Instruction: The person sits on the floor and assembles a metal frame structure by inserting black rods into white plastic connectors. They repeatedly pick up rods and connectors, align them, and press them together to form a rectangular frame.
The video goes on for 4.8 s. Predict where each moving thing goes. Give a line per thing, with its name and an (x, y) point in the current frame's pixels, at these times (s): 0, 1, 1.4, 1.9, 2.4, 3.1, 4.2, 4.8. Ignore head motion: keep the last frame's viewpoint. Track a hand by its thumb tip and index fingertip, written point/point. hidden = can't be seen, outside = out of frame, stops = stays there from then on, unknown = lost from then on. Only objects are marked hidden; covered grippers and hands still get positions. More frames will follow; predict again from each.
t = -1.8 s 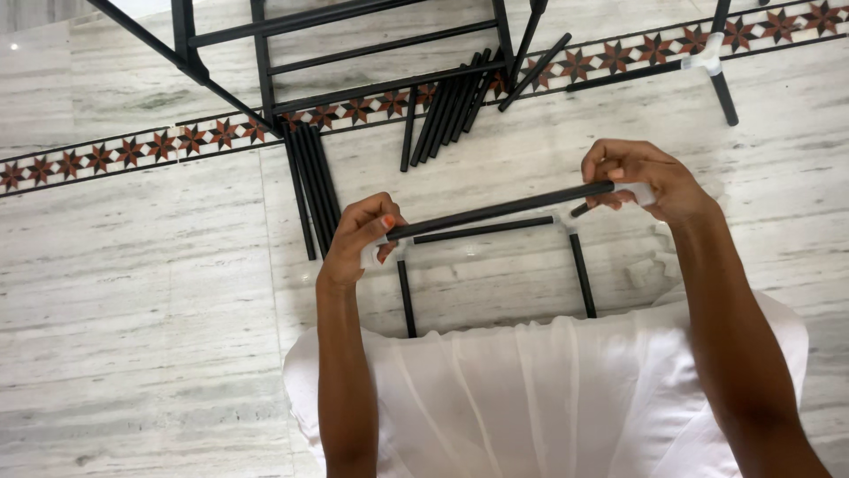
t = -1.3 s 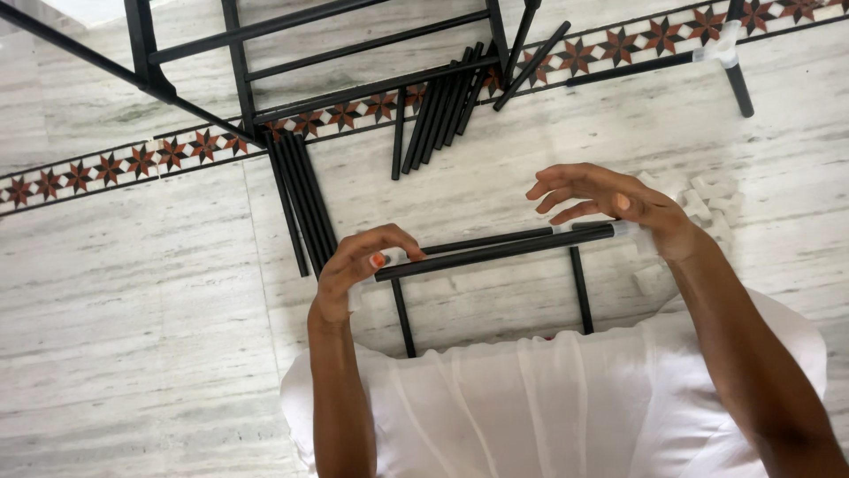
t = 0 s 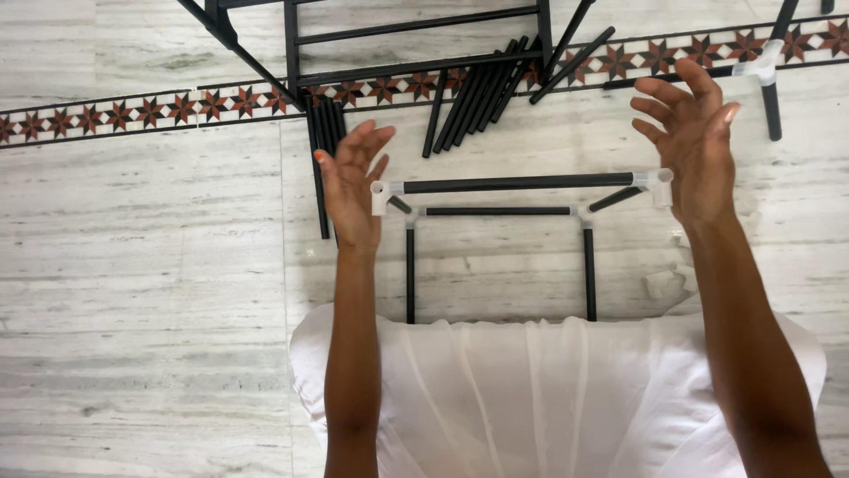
black rod frame with white connectors: (504, 212) (534, 123) (530, 121) (531, 103) (531, 103) (541, 110) (531, 139) (523, 183)
white plastic connector: hidden hidden hidden hidden hidden hidden (659, 214) (711, 188)
left hand: (318, 162)/(371, 133) (449, 208)/(423, 220) (450, 210)/(430, 223) (342, 210)/(324, 208) (389, 216)/(384, 215) (458, 232)/(447, 218) (443, 248)/(440, 252) (435, 226)/(428, 232)
right hand: (710, 114)/(668, 82) (617, 188)/(640, 179) (613, 201)/(628, 193) (641, 203)/(657, 186) (765, 214)/(772, 206) (709, 214)/(723, 209) (637, 226)/(657, 211) (679, 194)/(711, 171)

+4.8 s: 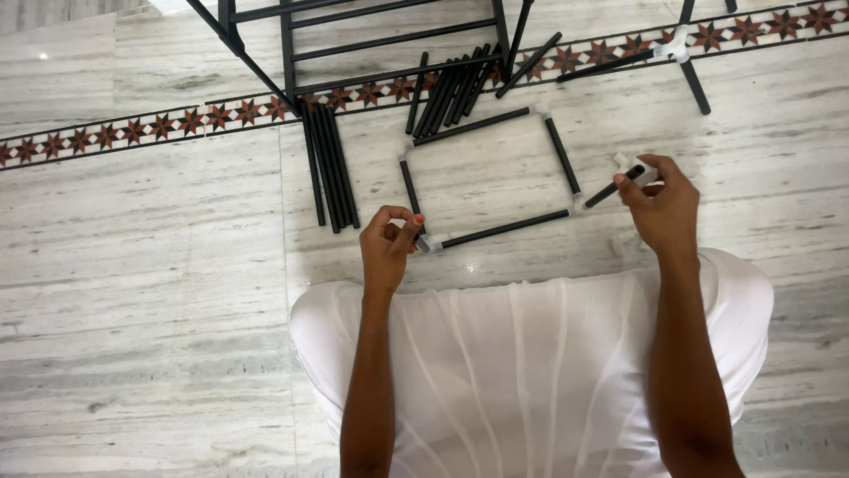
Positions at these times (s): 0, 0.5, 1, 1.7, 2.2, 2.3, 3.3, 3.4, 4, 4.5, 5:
white plastic connector: (641, 170) (699, 161) (519, 208) hidden hidden hidden hidden hidden hidden hidden hidden
long black rod: (312, 165) (312, 165) (312, 165) (312, 165) (312, 165) (312, 165) (304, 163) (309, 167) (277, 187) (339, 172) (318, 169)
left hand: (421, 214)/(415, 222) (445, 250)/(435, 231) (456, 256)/(453, 250) (455, 261)/(440, 252) (458, 295)/(450, 295) (456, 291)/(452, 290) (323, 217)/(320, 221) (331, 211)/(330, 217) (360, 205)/(351, 200) (399, 219)/(389, 222) (373, 218)/(362, 224)
right hand: (617, 176)/(639, 158) (734, 154)/(689, 155) (524, 214)/(523, 216) (476, 276)/(474, 262) (465, 292)/(459, 292) (466, 289)/(461, 287) (609, 229)/(622, 217) (610, 226)/(624, 214) (593, 210)/(606, 202) (520, 238)/(513, 233) (522, 115)/(507, 99)

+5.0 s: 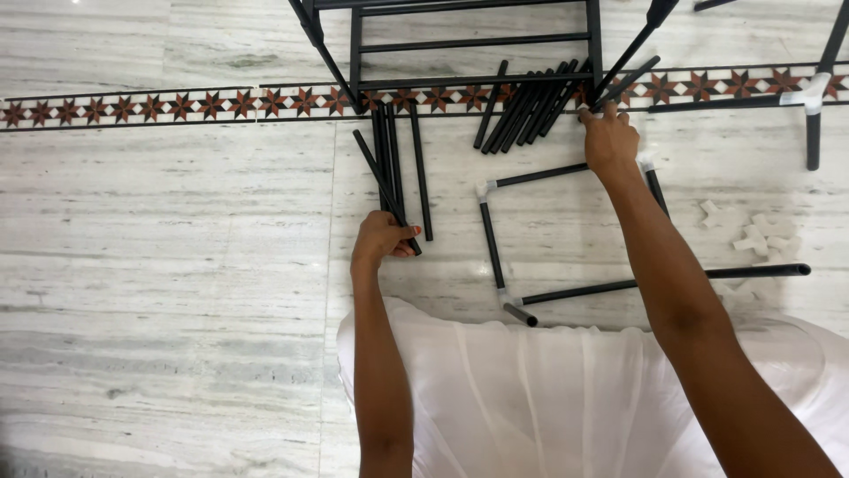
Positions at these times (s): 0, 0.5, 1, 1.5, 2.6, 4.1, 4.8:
black rod frame with white connectors: (573, 232) (573, 232) (573, 232) (573, 232) (576, 261) (587, 252) (582, 264)
long black rod: (387, 193) (375, 193) (366, 197) (446, 187) stops
short black rod: (624, 85) (559, 140) (495, 173) (473, 182) (478, 177) (488, 180) (494, 197)
short black rod: hidden hidden (559, 108) (559, 108) (559, 108) (559, 108) (582, 112)
left hand: (420, 228)/(407, 234) (421, 219)/(399, 231) (416, 229)/(391, 223) (409, 220)/(396, 213) (494, 167)/(491, 191) (515, 262)/(511, 265) (498, 268)/(496, 270)
right hand: (596, 131)/(582, 110) (579, 130)/(586, 120) (517, 152)/(521, 138) (482, 175)/(478, 162) (482, 183)/(481, 171) (491, 136)/(488, 150) (594, 156)/(573, 131)

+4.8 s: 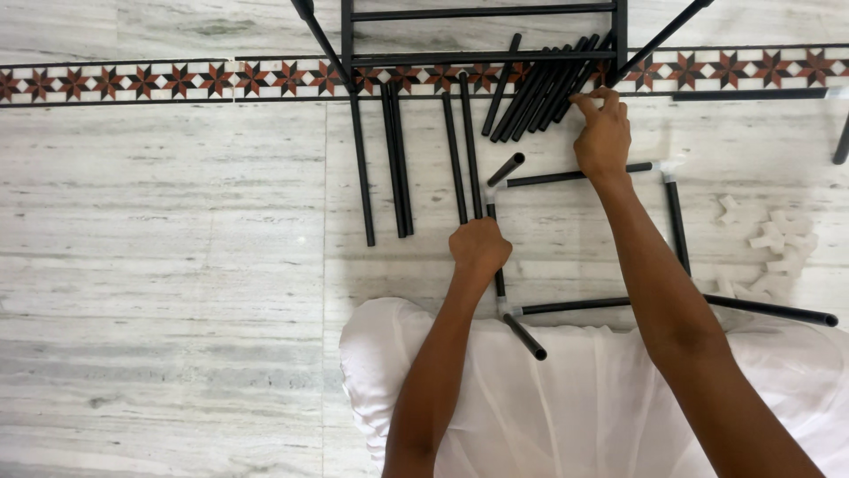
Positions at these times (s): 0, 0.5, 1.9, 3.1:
short black rod: (584, 80) (559, 119) (723, 138) (731, 134)
right hand: (594, 128)/(574, 100) (563, 138)/(549, 135) (735, 143)/(770, 104) (808, 95)/outside

